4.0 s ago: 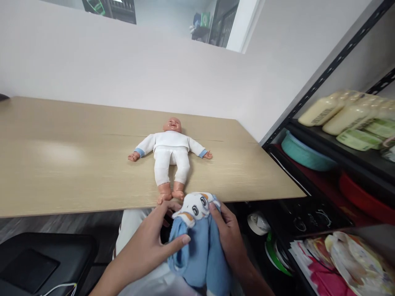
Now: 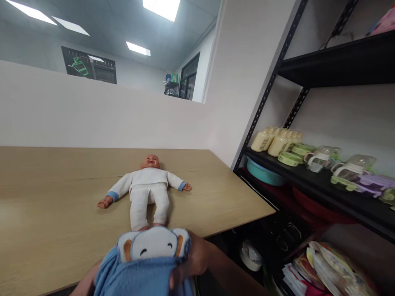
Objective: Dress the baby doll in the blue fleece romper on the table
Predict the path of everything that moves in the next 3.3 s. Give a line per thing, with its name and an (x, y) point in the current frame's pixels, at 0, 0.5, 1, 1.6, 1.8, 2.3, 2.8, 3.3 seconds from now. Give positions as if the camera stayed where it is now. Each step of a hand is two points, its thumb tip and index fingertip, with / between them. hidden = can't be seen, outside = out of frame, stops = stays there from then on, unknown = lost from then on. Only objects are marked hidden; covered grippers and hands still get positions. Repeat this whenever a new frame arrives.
blue fleece romper: (147, 267) (144, 267) (146, 269) (146, 265) (147, 264) (142, 257) (142, 239) (144, 223)
right hand: outside/(154, 272) outside/(129, 263) (155, 255)/(148, 244) (154, 256)/(148, 234) (155, 252)/(148, 228) (149, 252)/(139, 230) (151, 239)/(143, 221) (141, 231)/(141, 217)

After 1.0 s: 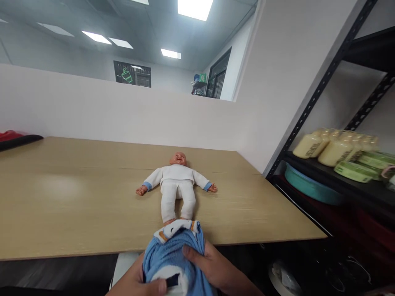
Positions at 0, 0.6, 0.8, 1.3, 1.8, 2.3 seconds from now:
blue fleece romper: (175, 259) (173, 255) (174, 254) (170, 247) (170, 230) (172, 215)
left hand: (159, 287)/(174, 253) (166, 246)/(164, 253) (164, 240)/(160, 234) (159, 233)/(161, 221) (161, 217)/(160, 215) (158, 209)/(161, 206)
right hand: (184, 248)/(176, 236) (180, 249)/(176, 226) (181, 245)/(176, 221) (176, 244)/(168, 221) (178, 231)/(172, 213) (171, 222)/(170, 209)

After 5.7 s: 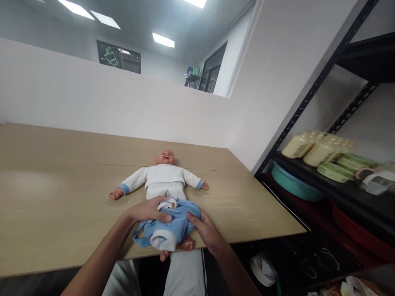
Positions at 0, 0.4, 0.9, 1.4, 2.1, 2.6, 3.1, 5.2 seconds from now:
blue fleece romper: (170, 224) (168, 221) (179, 229) (185, 229) (176, 225) (174, 220) (172, 214) (167, 196)
left hand: (175, 220)/(177, 209) (179, 205)/(179, 201) (180, 240)/(184, 223) (182, 227)/(183, 215) (171, 224)/(189, 204) (171, 220)/(184, 205) (178, 207)/(183, 197) (154, 174)/(152, 178)
right hand: (187, 213)/(181, 207) (178, 219)/(173, 216) (189, 230)/(188, 223) (191, 240)/(195, 224) (182, 233)/(190, 219) (189, 220)/(189, 206) (191, 201)/(191, 202) (179, 176)/(180, 178)

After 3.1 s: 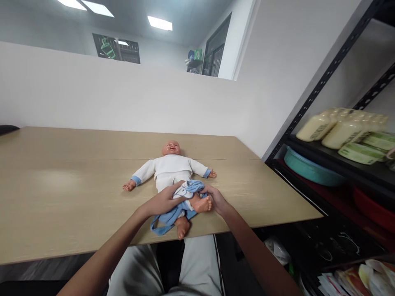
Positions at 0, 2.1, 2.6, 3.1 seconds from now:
blue fleece romper: (182, 204) (176, 187) (177, 188) (175, 180)
left hand: (187, 197)/(192, 188) (162, 167)/(160, 171) (158, 181)/(159, 177) (158, 169)/(162, 165)
right hand: (200, 191)/(200, 192) (186, 167)/(187, 169) (194, 178)/(192, 177) (192, 169)/(189, 166)

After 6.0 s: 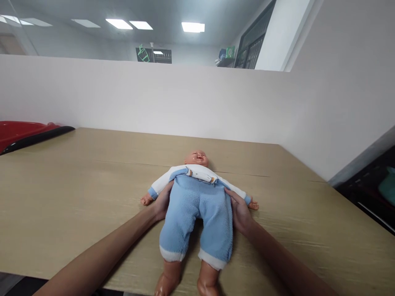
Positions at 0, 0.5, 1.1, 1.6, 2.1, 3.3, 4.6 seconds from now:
left hand: (180, 181)/(190, 189) (177, 183)/(176, 187) (182, 183)/(182, 181) (177, 179)/(178, 180) (170, 175)/(172, 175) (171, 170)/(167, 177) (171, 189)/(168, 183)
right hand: (225, 188)/(218, 186) (229, 188)/(224, 184) (225, 184)/(221, 183) (211, 169)/(212, 168) (165, 175)/(161, 175) unknown

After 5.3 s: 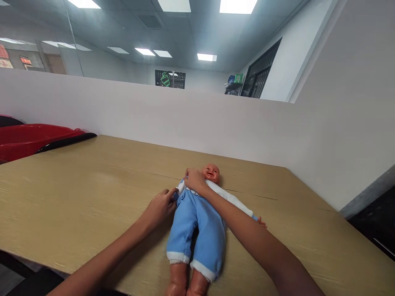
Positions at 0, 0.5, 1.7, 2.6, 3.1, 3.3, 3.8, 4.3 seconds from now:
blue fleece romper: (197, 224) (200, 224) hidden (195, 226) (194, 229) (195, 227) (193, 227) (189, 225)
left hand: (174, 202)/(178, 195) (168, 194)/(168, 188) (185, 192)/(185, 187) (181, 187)/(180, 178) (219, 205)/(219, 203) (225, 203)/(225, 202) (219, 201)/(223, 201) (229, 196)/(224, 198)
right hand: (186, 178)/(185, 177) (199, 179)/(200, 177) unknown

